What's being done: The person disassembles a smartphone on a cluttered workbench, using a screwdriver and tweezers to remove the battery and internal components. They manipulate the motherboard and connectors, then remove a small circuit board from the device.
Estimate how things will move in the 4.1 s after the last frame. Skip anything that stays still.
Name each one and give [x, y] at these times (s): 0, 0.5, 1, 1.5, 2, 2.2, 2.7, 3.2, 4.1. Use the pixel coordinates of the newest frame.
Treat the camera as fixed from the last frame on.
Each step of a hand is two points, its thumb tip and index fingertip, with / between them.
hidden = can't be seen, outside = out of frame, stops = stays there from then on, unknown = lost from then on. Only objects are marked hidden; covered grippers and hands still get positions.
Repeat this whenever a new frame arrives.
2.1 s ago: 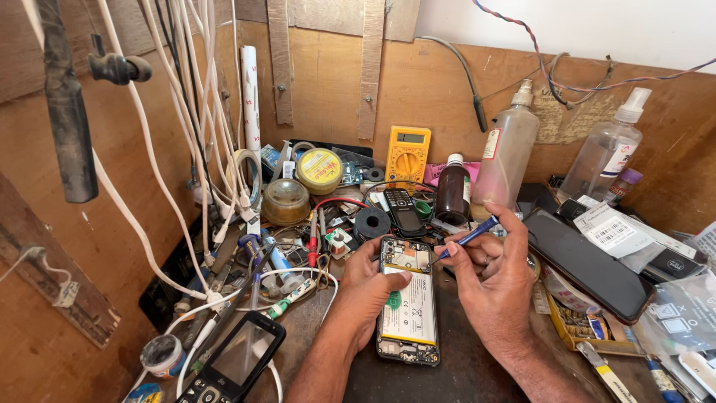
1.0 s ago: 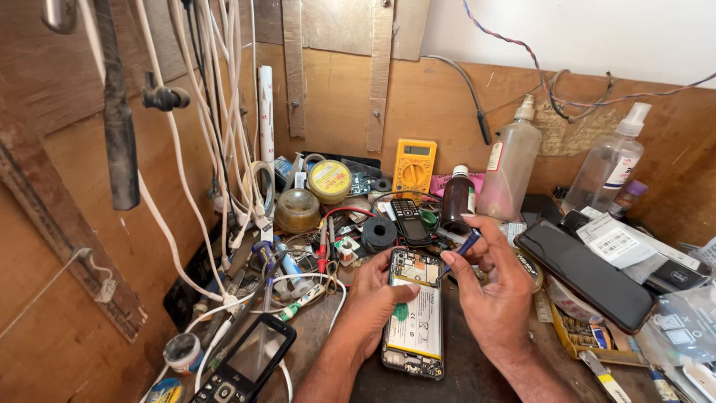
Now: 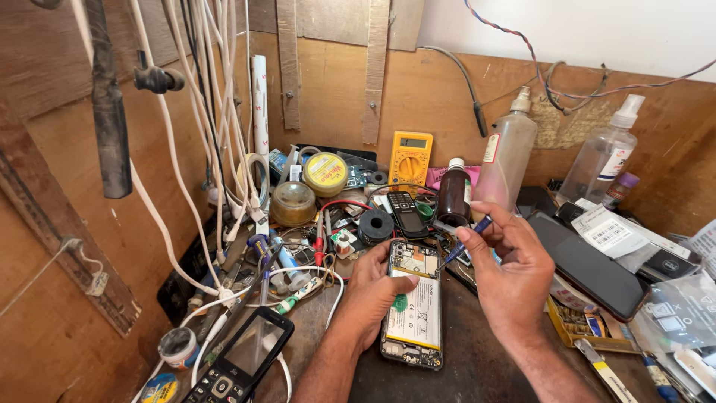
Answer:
blue screwdriver: [465, 243] [464, 238] [464, 240] [491, 232] [457, 263] [454, 261] [454, 261] [482, 292] [433, 365]
left hand: [416, 282]/[412, 243] [417, 282]/[411, 244] [416, 282]/[412, 244] [416, 281]/[412, 244] [416, 280]/[407, 242] [418, 278]/[408, 240] [416, 280]/[410, 243] [392, 245]/[406, 238] [394, 252]/[407, 235]
right hand: [463, 233]/[476, 202] [465, 234]/[473, 196] [466, 234]/[476, 197] [492, 235]/[509, 196] [444, 271]/[450, 260] [443, 269]/[452, 263] [447, 269]/[456, 263] [457, 293]/[468, 286] [445, 368]/[432, 341]

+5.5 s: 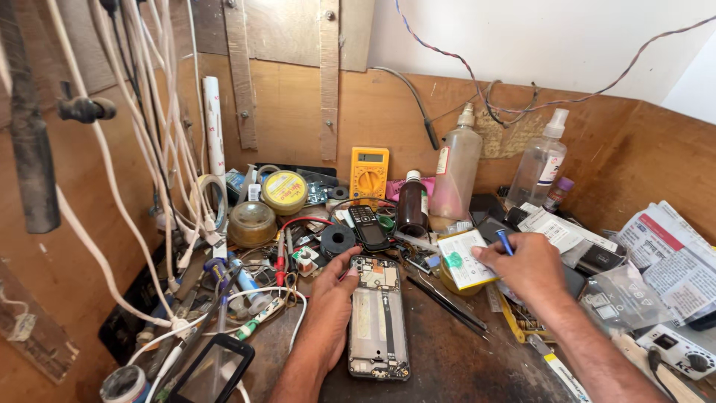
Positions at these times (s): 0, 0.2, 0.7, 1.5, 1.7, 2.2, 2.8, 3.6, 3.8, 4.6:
blue screwdriver: [507, 245] [497, 245] [470, 263] [450, 252] [443, 253] [414, 276] [404, 276] [440, 268] [419, 298] [420, 324]
white phone battery with yellow edges: [468, 259] [462, 261] [454, 261] stops
left hand: [356, 269]/[364, 250] [370, 282]/[363, 249] [374, 284]/[361, 248] [377, 296]/[368, 251] [376, 299]/[368, 252] [375, 296]/[368, 251] [377, 294]/[368, 250] [376, 291]/[370, 254] [379, 274]/[368, 255] [369, 275]/[350, 249]
right hand: [475, 254]/[491, 262] [470, 255]/[490, 260] [434, 282]/[480, 266] [434, 257]/[425, 265] [433, 255]/[423, 270] [399, 283]/[403, 281] [397, 282]/[399, 289] [443, 273]/[432, 278] [435, 297]/[437, 289] [441, 295]/[457, 304]

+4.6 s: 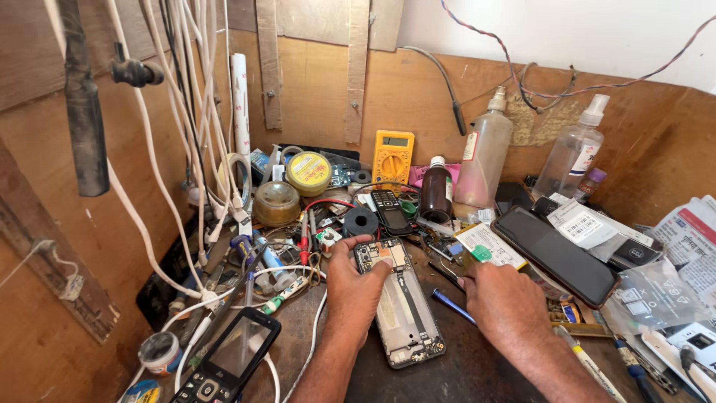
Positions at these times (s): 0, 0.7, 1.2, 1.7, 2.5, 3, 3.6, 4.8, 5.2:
opened smartphone: [401, 303] [403, 303] [402, 302] [404, 301] [404, 301] [406, 303] [400, 286] [393, 291] [396, 301]
metal tweezers: hidden hidden [456, 277] [430, 263] [422, 275] [427, 270] [446, 271] [462, 273] [462, 277]
left hand: [389, 261]/[370, 234] [388, 264]/[369, 239] [387, 263]/[368, 238] [388, 265]/[373, 237] [389, 265]/[374, 237] [392, 266]/[377, 238] [384, 254]/[366, 226] [409, 320]/[370, 235] [424, 322]/[392, 254]
right hand: [460, 284]/[476, 293] [465, 280]/[480, 282] [453, 257]/[454, 257] [437, 277]/[439, 264] [427, 288]/[426, 273] [432, 282]/[435, 272] [449, 284]/[447, 276] [436, 290]/[461, 278] [440, 279]/[460, 272]

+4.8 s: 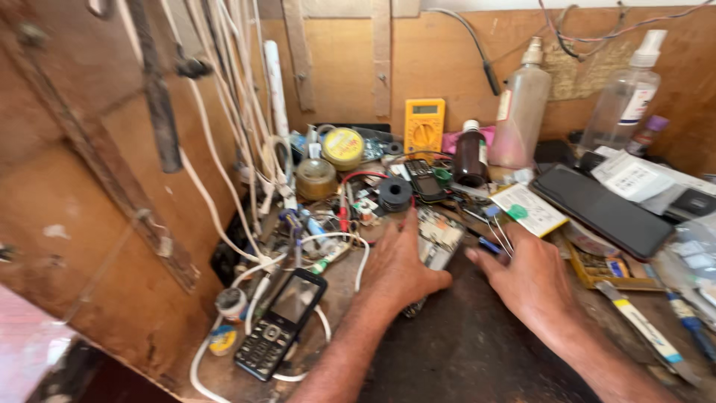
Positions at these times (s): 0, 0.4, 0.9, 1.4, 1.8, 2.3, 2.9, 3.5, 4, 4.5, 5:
opened smartphone: [431, 257] [434, 267] [432, 267] [436, 266] [437, 267] [437, 265] [439, 265] [437, 265] [429, 254] [447, 263] [438, 270]
metal tweezers: [501, 238] [501, 241] [485, 248] [481, 249] [477, 249] [476, 237] [467, 227] [464, 224] [477, 216] [467, 219] [427, 229]
left hand: [448, 285]/[406, 206] [461, 285]/[427, 223] [460, 287]/[420, 225] [462, 290]/[423, 224] [461, 287]/[423, 224] [462, 285]/[422, 223] [464, 285]/[422, 229] [464, 287]/[422, 234] [465, 268]/[411, 220] [425, 253]/[408, 220] [433, 242]/[407, 214]
right hand: [474, 256]/[500, 243] [478, 244]/[498, 237] [484, 252]/[491, 249] [489, 257]/[487, 249] [491, 257]/[487, 252] [480, 244]/[488, 240] [470, 232]/[472, 226] [464, 229]/[467, 227] [485, 217]/[481, 231] [477, 232]/[477, 229] [423, 236]/[426, 230]

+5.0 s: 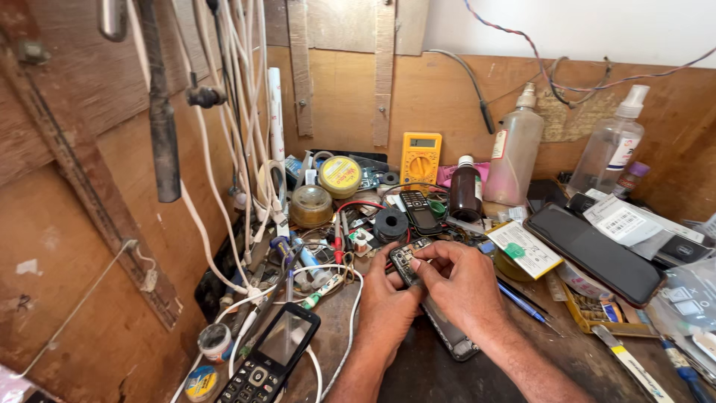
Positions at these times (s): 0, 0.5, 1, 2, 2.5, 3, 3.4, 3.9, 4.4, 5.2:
opened smartphone: [431, 302] [431, 305] [427, 304] [438, 305] [417, 294] [419, 301] [427, 299] [428, 298] [428, 299] [415, 313]
metal tweezers: [421, 260] [418, 259] [413, 257] [426, 252] [474, 254] [472, 257] [457, 276] [453, 280] [452, 286] [431, 282]
left hand: [427, 273]/[400, 243] [425, 272]/[405, 244] [426, 282]/[401, 243] [424, 284]/[400, 252] [405, 266]/[397, 234] [452, 290]/[384, 228] [450, 302]/[390, 232] [450, 305]/[392, 234] [448, 305]/[391, 235] [407, 290]/[406, 248]
right hand: [417, 266]/[420, 260] [413, 263]/[417, 259] [410, 264]/[415, 257] [422, 255]/[429, 251] [491, 267]/[488, 268] [476, 274]/[478, 270] [458, 283]/[465, 281] [453, 288]/[458, 278] [457, 294]/[461, 284] [434, 288]/[437, 276]

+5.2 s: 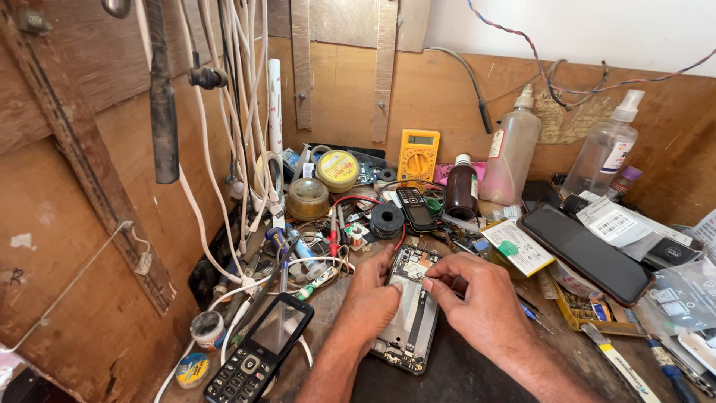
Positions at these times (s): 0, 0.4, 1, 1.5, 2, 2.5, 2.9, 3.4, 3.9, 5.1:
opened smartphone: [408, 309] [409, 311] [410, 312] [410, 311] [408, 311] [407, 310] [407, 310] [410, 312] [411, 309] [438, 241]
metal tweezers: [425, 279] [415, 282] [413, 281] [412, 281] [411, 282] [411, 281] [409, 279] [427, 262] [461, 252] [488, 308]
left hand: [401, 287]/[401, 244] [402, 286]/[403, 248] [401, 286]/[402, 250] [402, 287]/[404, 250] [401, 288]/[408, 255] [400, 285]/[410, 254] [401, 284]/[406, 252] [403, 287]/[408, 252] [400, 286]/[400, 249] [364, 234]/[383, 220]
right hand: [428, 285]/[431, 273] [418, 287]/[421, 278] [419, 290]/[422, 284] [417, 289]/[420, 283] [415, 290]/[420, 285] [416, 286]/[420, 281] [414, 286]/[419, 280] [429, 264]/[434, 259] [465, 265]/[467, 267] [492, 240]/[487, 248]

